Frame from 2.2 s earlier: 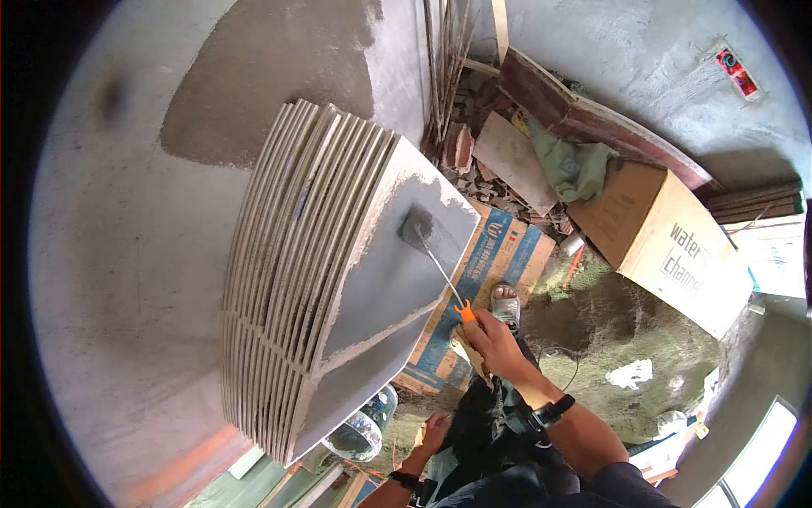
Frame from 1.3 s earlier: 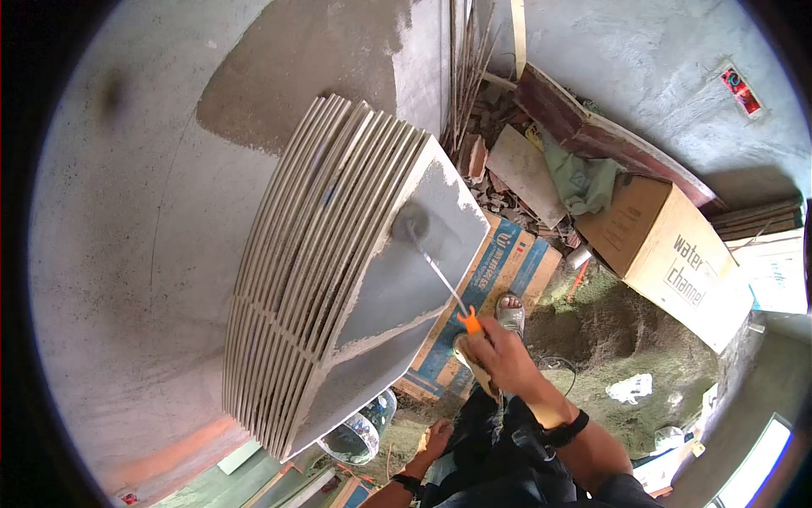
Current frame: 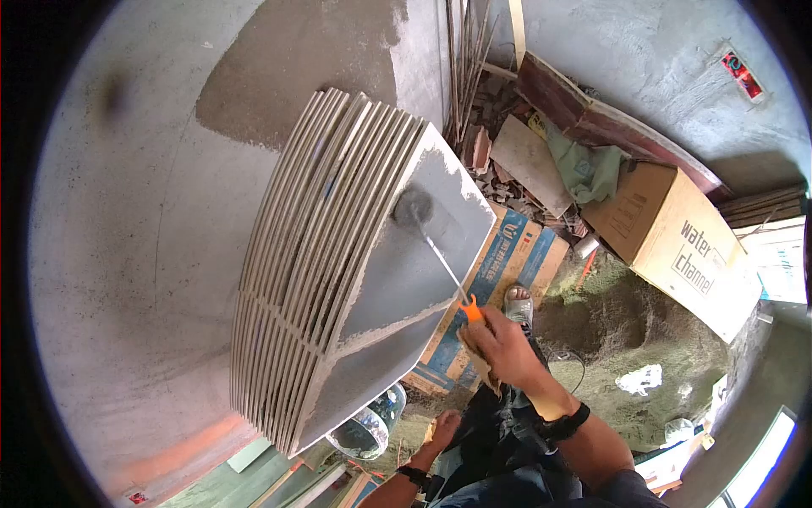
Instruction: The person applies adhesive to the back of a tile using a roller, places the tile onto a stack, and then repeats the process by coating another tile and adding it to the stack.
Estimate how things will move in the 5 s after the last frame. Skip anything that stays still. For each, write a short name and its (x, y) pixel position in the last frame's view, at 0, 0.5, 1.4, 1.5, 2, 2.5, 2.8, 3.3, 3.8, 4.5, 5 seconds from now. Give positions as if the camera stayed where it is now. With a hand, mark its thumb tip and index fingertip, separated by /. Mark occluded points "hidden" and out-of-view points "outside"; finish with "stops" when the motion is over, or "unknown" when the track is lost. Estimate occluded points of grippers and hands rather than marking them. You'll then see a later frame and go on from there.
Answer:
paint roller with orange handle: (445, 267) (474, 218) (417, 328) (425, 321) (449, 287) (465, 268) (472, 263) (480, 249) (484, 246) (466, 266) (463, 273)
left hand: (460, 416)/(458, 412) (460, 415)/(459, 410) (461, 416)/(459, 413) (451, 423)/(450, 419) (461, 415)/(459, 411) (465, 405)/(463, 403) (467, 402)/(466, 400) (474, 395)/(472, 392) (478, 392)/(477, 390) (476, 398)/(476, 394) (466, 402)/(467, 399)
right hand: (474, 327)/(474, 318) (492, 272)/(494, 279) (450, 384)/(450, 379) (453, 380)/(450, 379) (464, 354)/(455, 343) (480, 307)/(471, 315) (485, 291)/(477, 302) (492, 268)/(484, 279) (496, 253)/(487, 260) (483, 293)/(470, 303) (481, 305)/(467, 317)

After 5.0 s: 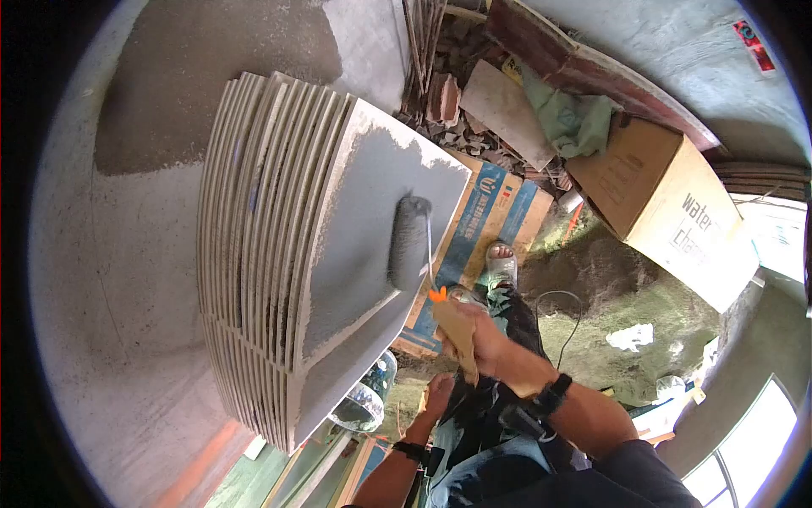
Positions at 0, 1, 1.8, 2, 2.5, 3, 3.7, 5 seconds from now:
paint roller with orange handle: (429, 267) (465, 214) (398, 388) (468, 468) (591, 486) outside outside (388, 424)
left hand: (451, 381)/(452, 376) (441, 366)/(440, 362) (396, 461)/(395, 455) (406, 488)/(405, 482) (462, 502)/(459, 496) outside outside outside
right hand: (452, 304)/(437, 318) (475, 212)/(468, 219) (438, 417)/(430, 423) (515, 479)/(509, 485) (609, 494)/(605, 488) outside outside (459, 473)/(452, 466)

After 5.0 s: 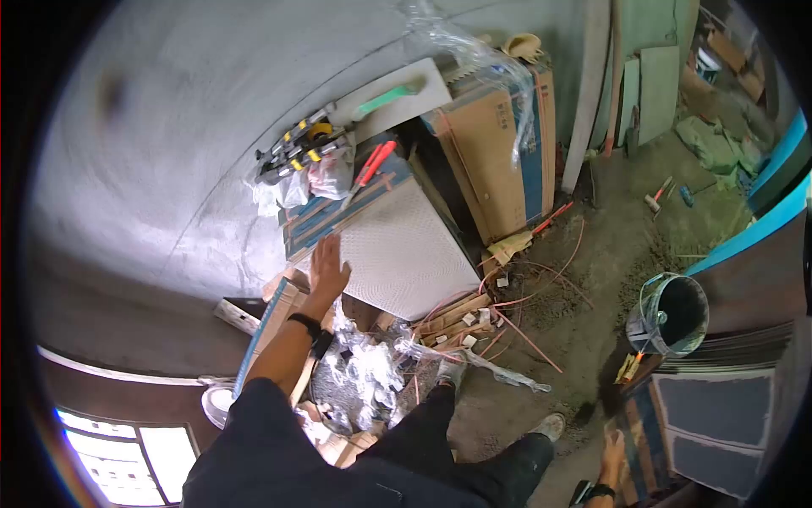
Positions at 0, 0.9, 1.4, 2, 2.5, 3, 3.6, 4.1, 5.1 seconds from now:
large pale ceramic tile: (400, 251) (413, 273) (422, 287) (467, 382) outside outside (694, 476) (704, 452) (714, 448)
left hand: (345, 263)/(337, 236) (348, 274)/(346, 251) (364, 297)/(361, 294) (421, 462)/(405, 453) unknown
right hand: (608, 438)/(617, 430) outside outside outside unknown

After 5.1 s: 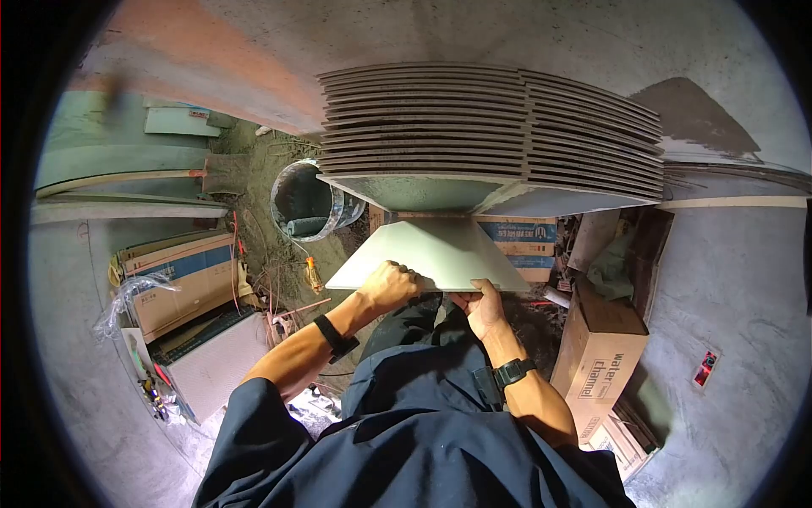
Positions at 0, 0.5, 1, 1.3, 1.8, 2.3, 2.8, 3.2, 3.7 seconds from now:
large pale ceramic tile: (429, 254) (427, 253) (429, 249) (429, 249) (430, 247) (414, 224) (417, 196) (424, 195) (429, 195)
left hand: (409, 286)/(408, 280) (405, 283)/(404, 276) (403, 279)/(404, 271) (404, 276)/(403, 268) (403, 271)/(404, 264) (352, 231)/(338, 218) (338, 185)/(323, 179) (337, 184)/(324, 181) (321, 224)/(313, 209)
right hand: (474, 278)/(464, 272) (471, 275)/(461, 268) (471, 269)/(460, 264) (471, 265)/(460, 260) (469, 262)/(458, 257) (471, 219)/(456, 225) (477, 174)/(469, 196) (475, 205)/(468, 211) (528, 339)/(525, 332)

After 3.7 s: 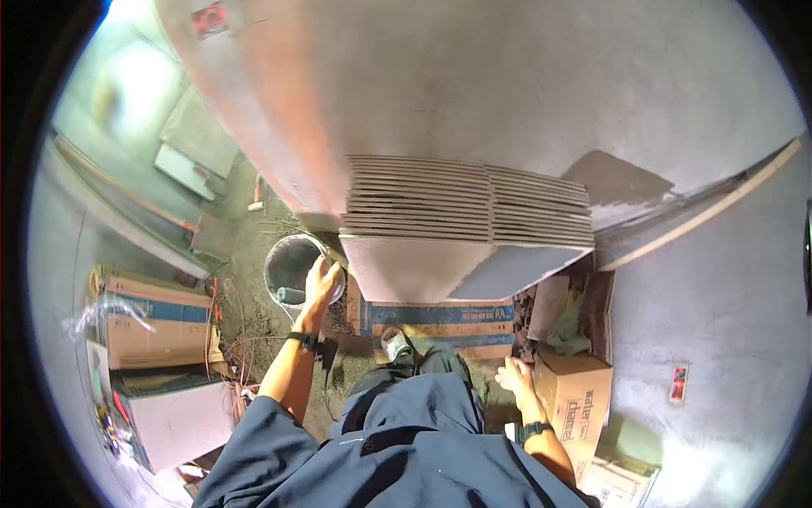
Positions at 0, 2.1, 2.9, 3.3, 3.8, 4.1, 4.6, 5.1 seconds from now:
large pale ceramic tile: (181, 423) (181, 423) (186, 422) (192, 419) (179, 447) (203, 464) (328, 460) (457, 413)
left hand: (339, 266)/(330, 257) (158, 457)/(145, 450) (158, 454)/(150, 447) (160, 448)/(161, 447) (151, 486)/(147, 486) outside outside (498, 488)/(499, 486)
right hand: (508, 358)/(503, 360) outside outside outside outside outside outside (551, 477)/(528, 459)

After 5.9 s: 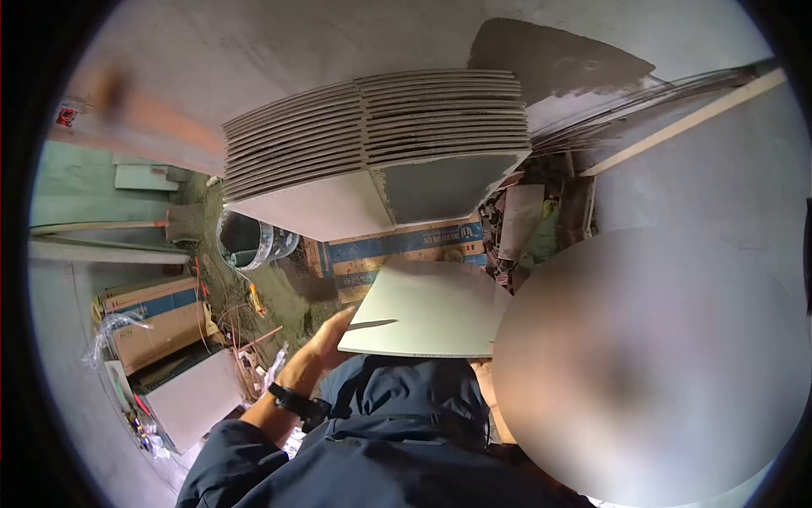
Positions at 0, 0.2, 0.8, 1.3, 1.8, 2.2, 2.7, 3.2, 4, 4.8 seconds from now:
large pale ceramic tile: (425, 311) (446, 285) (445, 251) (446, 247) (449, 249) (446, 244) (444, 244) (441, 223) (442, 197) (452, 187)
left hand: (355, 311)/(377, 313) (391, 301)/(400, 291) (392, 263)/(399, 259) (387, 257)/(393, 254) (391, 258)/(399, 255) (390, 251)/(397, 247) (385, 247)/(392, 244) (365, 209)/(388, 211) (377, 172)/(374, 184) (324, 303)/(327, 309)
right hand: (491, 343)/(488, 329) (501, 309)/(497, 297) (494, 254)/(491, 248) (487, 247)/(484, 243) (492, 244)/(485, 241) (490, 237)/(485, 235) (485, 233)/(481, 231) (485, 197)/(476, 198) (477, 151)/(478, 169) (478, 243)/(479, 248)

